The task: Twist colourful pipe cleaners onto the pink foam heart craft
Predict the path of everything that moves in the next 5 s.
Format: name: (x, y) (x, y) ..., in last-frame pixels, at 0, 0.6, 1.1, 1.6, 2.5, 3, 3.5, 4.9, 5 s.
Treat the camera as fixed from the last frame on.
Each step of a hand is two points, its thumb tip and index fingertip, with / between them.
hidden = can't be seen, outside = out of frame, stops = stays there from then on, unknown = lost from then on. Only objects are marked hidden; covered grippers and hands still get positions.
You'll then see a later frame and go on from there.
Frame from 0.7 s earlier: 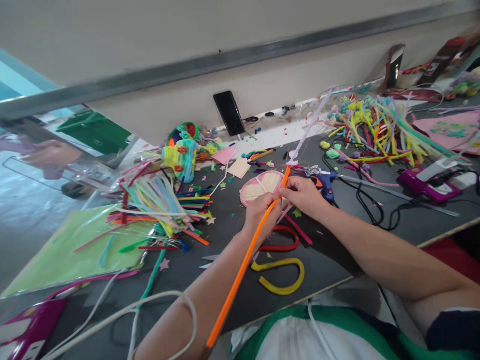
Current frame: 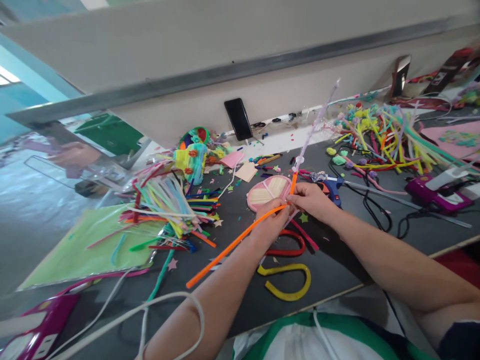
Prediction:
orange and lilac joined pipe cleaners: (289, 204) (288, 204) (289, 204) (284, 197) (285, 196) (283, 198) (289, 204) (281, 199) (281, 199)
left hand: (291, 205)/(290, 213) (287, 207)/(288, 217) (288, 207)/(290, 215) (286, 201)/(285, 206) (283, 199)/(283, 203) (283, 202)/(285, 211) unknown

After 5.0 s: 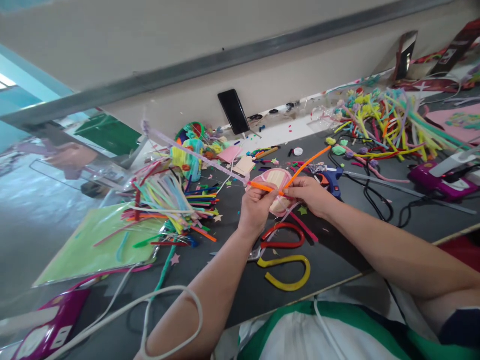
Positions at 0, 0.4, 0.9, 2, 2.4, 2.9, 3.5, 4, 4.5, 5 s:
short magenta pipe cleaner piece: hidden (291, 199) hidden (293, 201) (284, 189) hidden hidden (281, 192) hidden hidden
right hand: (282, 192)/(285, 194) (289, 196)/(292, 200) (283, 191)/(285, 195) (285, 194)/(290, 203) (285, 192)/(281, 190) (285, 194)/(281, 194) (283, 199)/(289, 204) (289, 197)/(274, 190) (284, 194)/(278, 193) (285, 191)/(285, 194)

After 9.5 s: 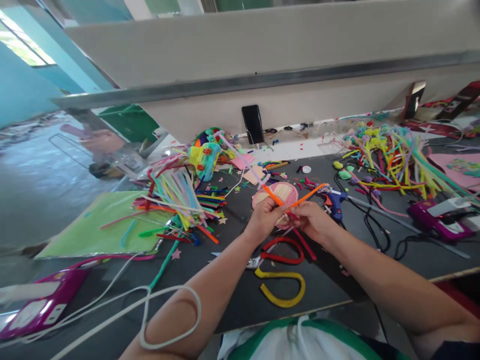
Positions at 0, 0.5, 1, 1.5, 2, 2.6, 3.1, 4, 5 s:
orange and lilac joined pipe cleaners: (286, 208) (289, 207) (276, 198) (259, 190) (250, 175) (266, 192) (273, 195) (278, 195) (246, 178)
scissors with red and yellow handles: (269, 267) (269, 267) (269, 265) (287, 274) (348, 240) (312, 209) (309, 212) (308, 214) (272, 248)
short magenta pipe cleaner piece: (293, 216) (296, 214) (287, 204) (277, 192) (263, 176) (276, 186) (290, 195) (294, 193) hidden
left hand: (289, 206)/(288, 209) (289, 208)/(289, 205) (276, 196)/(275, 199) (263, 189)/(264, 192) (250, 169)/(253, 176) (278, 187)/(274, 191) (284, 191)/(282, 195) (290, 193)/(285, 196) (244, 173)/(245, 173)
right hand: (290, 211)/(292, 216) (292, 209)/(290, 213) (277, 267)/(272, 254) (306, 294)/(271, 263) (342, 259)/(330, 222) (314, 236)/(312, 211) (307, 234)/(306, 207) (311, 236)/(303, 217) (269, 264)/(260, 251)

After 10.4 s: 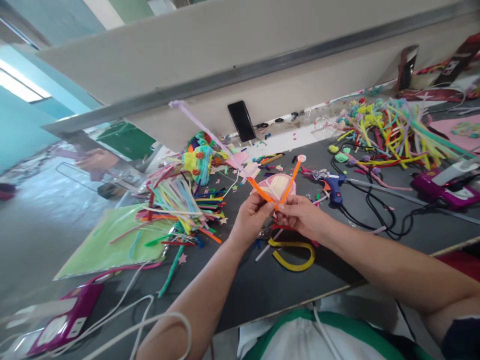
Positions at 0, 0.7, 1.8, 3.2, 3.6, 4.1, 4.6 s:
orange and lilac joined pipe cleaners: (277, 206) (278, 202) (277, 202) (277, 203) (276, 203) (273, 216) (273, 209)
left hand: (274, 204)/(274, 200) (274, 202)/(273, 200) (275, 201)/(274, 203) (272, 203)/(269, 201) (272, 202)/(270, 200) (271, 213)/(271, 213) (268, 197)/(265, 198)
right hand: (276, 207)/(279, 210) (277, 203)/(281, 206) (276, 205)/(282, 208) (283, 204)/(283, 204) (283, 204)/(284, 203) (279, 217)/(276, 217) (273, 216)/(277, 212)

